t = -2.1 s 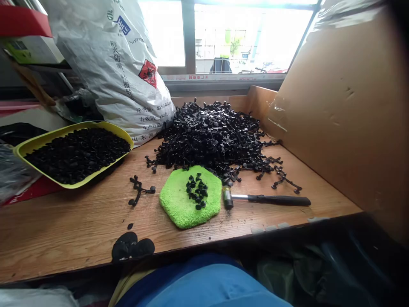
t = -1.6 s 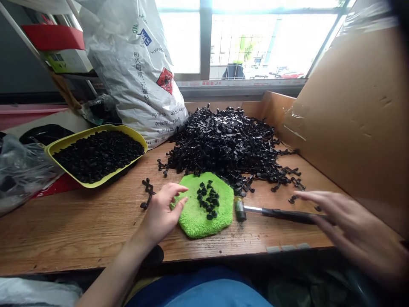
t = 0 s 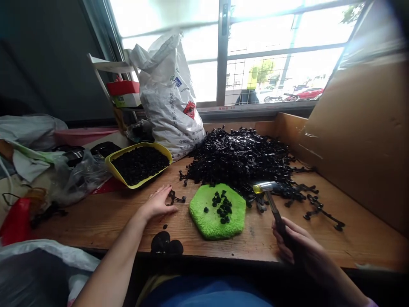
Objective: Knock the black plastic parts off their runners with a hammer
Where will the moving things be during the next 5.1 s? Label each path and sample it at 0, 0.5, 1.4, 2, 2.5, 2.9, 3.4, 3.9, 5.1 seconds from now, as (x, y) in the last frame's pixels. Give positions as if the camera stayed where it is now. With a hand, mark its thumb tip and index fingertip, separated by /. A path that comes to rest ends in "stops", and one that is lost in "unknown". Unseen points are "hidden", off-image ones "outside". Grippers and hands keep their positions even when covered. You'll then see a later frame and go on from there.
small hammer with yellow tip: (279, 222) (280, 223) (277, 223) (248, 224) (243, 214) (242, 214) (242, 202) (256, 214) (248, 217)
black plastic runner with parts: (174, 198) (171, 194) (200, 206) (199, 207) (200, 208) (200, 207) (200, 206) (198, 205) (196, 210)
left hand: (176, 206)/(173, 188) (172, 201)/(172, 200) (202, 205)/(198, 201) (203, 204)/(195, 202) (203, 204)/(197, 202) (203, 204)/(197, 202) (203, 204)/(196, 201) (201, 204)/(198, 201) (201, 202)/(198, 205)
right hand: (284, 227)/(275, 228) (284, 227)/(276, 226) (280, 227)/(270, 224) (251, 222)/(242, 220) (242, 214)/(252, 229) (242, 213)/(250, 227) (243, 209)/(246, 221) (254, 210)/(260, 223) (247, 215)/(250, 225)

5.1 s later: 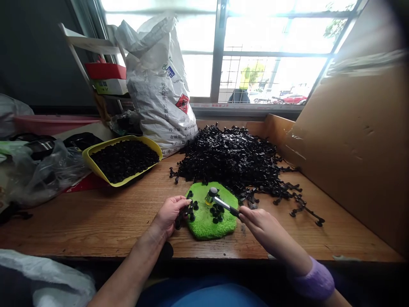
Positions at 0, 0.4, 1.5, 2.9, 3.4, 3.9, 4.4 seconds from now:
small hammer with yellow tip: (240, 216) (237, 213) (229, 213) (277, 219) stops
black plastic runner with parts: hidden hidden hidden hidden (197, 162) (169, 195) (167, 198)
left hand: (193, 201)/(189, 204) (194, 201)/(189, 204) (193, 201)/(186, 205) (164, 198)/(163, 199) (198, 160)/(198, 159) (168, 196)/(173, 192) (215, 213)/(224, 213)
right hand: (240, 214)/(242, 224) (238, 211)/(244, 223) (228, 212)/(235, 223) (279, 218)/(274, 226) (280, 217)/(274, 223) stops

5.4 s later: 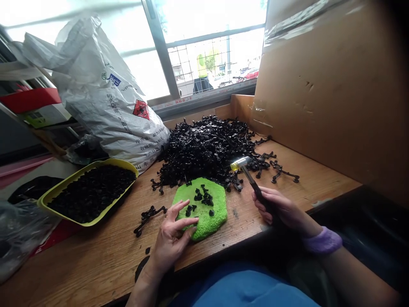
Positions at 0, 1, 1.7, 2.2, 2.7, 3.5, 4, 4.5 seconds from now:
small hammer with yellow tip: (259, 195) (260, 196) (257, 196) (259, 196) (259, 196) (226, 201) (224, 196) (218, 206)
black plastic runner with parts: (149, 218) (149, 218) (149, 216) (172, 216) (179, 213) (180, 214) (177, 214) (176, 214)
left hand: (192, 227)/(198, 219) (195, 216)/(195, 220) (147, 219)/(153, 211) (172, 209)/(166, 205) (177, 204)/(175, 202) (181, 204)/(172, 206) stops
right hand: (259, 193)/(255, 199) (259, 193)/(253, 198) (258, 194)/(253, 200) (259, 194)/(253, 200) (259, 194)/(254, 200) (231, 205)/(230, 212) (223, 203)/(227, 212) (218, 208)/(227, 215)

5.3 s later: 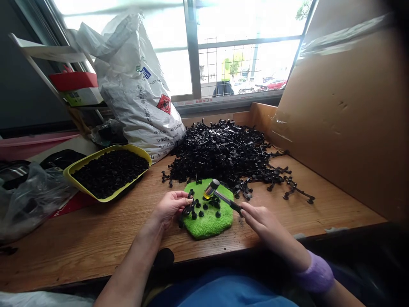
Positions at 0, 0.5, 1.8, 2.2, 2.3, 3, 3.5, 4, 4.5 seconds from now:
small hammer with yellow tip: (238, 209) (233, 206) (257, 204) (267, 202) stops
black plastic runner with parts: hidden hidden hidden hidden hidden (152, 169) (154, 202) (154, 203) (165, 221)
black plastic runner with parts: hidden hidden hidden hidden hidden (157, 170) (152, 193) (153, 184) (159, 196)
right hand: (240, 211)/(236, 214) (233, 204)/(240, 214) (260, 201)/(256, 211) (269, 202)/(263, 204) (271, 202)/(265, 203) (271, 202)/(263, 201) stops

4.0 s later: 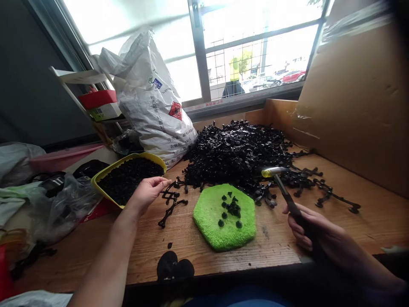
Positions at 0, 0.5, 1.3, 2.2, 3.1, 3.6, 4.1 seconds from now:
small hammer with yellow tip: (294, 211) (298, 212) (299, 212) (280, 214) (280, 226) (280, 225) (281, 210)
black plastic runner with parts: (171, 211) (183, 230) (203, 217) (211, 220) (213, 215) (215, 215) (217, 215)
black plastic runner with parts: (170, 192) (172, 206) stops
left hand: (172, 182)/(172, 183) (176, 230)/(182, 231) (208, 213)/(203, 210) (218, 211)/(209, 211) (217, 210)/(213, 209) (222, 211)/(218, 210) (222, 210)/(218, 211)
right hand: (299, 214)/(290, 212) (302, 212)/(291, 212) (301, 211)/(287, 207) (283, 224)/(273, 224) (284, 231)/(279, 236) (285, 230)/(273, 229) (280, 217)/(277, 225)

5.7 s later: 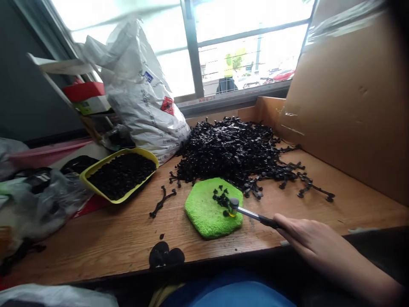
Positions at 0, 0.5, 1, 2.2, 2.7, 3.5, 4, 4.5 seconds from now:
small hammer with yellow tip: (268, 223) (241, 217) (248, 212) (248, 215) (248, 215) (242, 200) (241, 211) (253, 192)
black plastic runner with parts: (162, 200) (162, 200) (164, 203) (193, 198) stops
right hand: (275, 229)/(273, 231) (243, 217)/(241, 223) (250, 215)/(251, 224) (252, 217)/(251, 227) (251, 217)/(251, 227) (245, 208)/(243, 214) (244, 211)/(247, 221) (255, 192)/(258, 201)

